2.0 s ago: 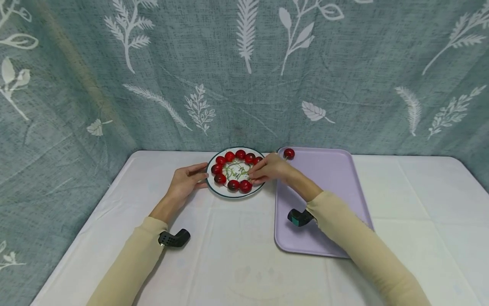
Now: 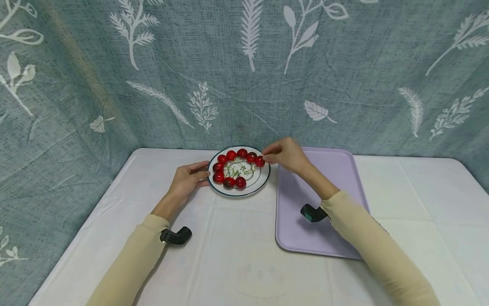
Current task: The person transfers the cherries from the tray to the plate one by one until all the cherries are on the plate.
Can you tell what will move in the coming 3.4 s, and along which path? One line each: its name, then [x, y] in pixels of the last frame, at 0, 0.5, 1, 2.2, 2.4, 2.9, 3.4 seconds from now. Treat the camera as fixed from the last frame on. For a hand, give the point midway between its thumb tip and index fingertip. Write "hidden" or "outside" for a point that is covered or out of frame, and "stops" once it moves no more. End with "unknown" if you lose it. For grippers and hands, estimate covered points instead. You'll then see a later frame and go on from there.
red cherry with stem: hidden hidden hidden [283, 162] [275, 163] [258, 177] [252, 179]
right hand: [253, 156] [270, 158] [276, 158] [267, 150] [259, 151] [241, 165] [234, 169]

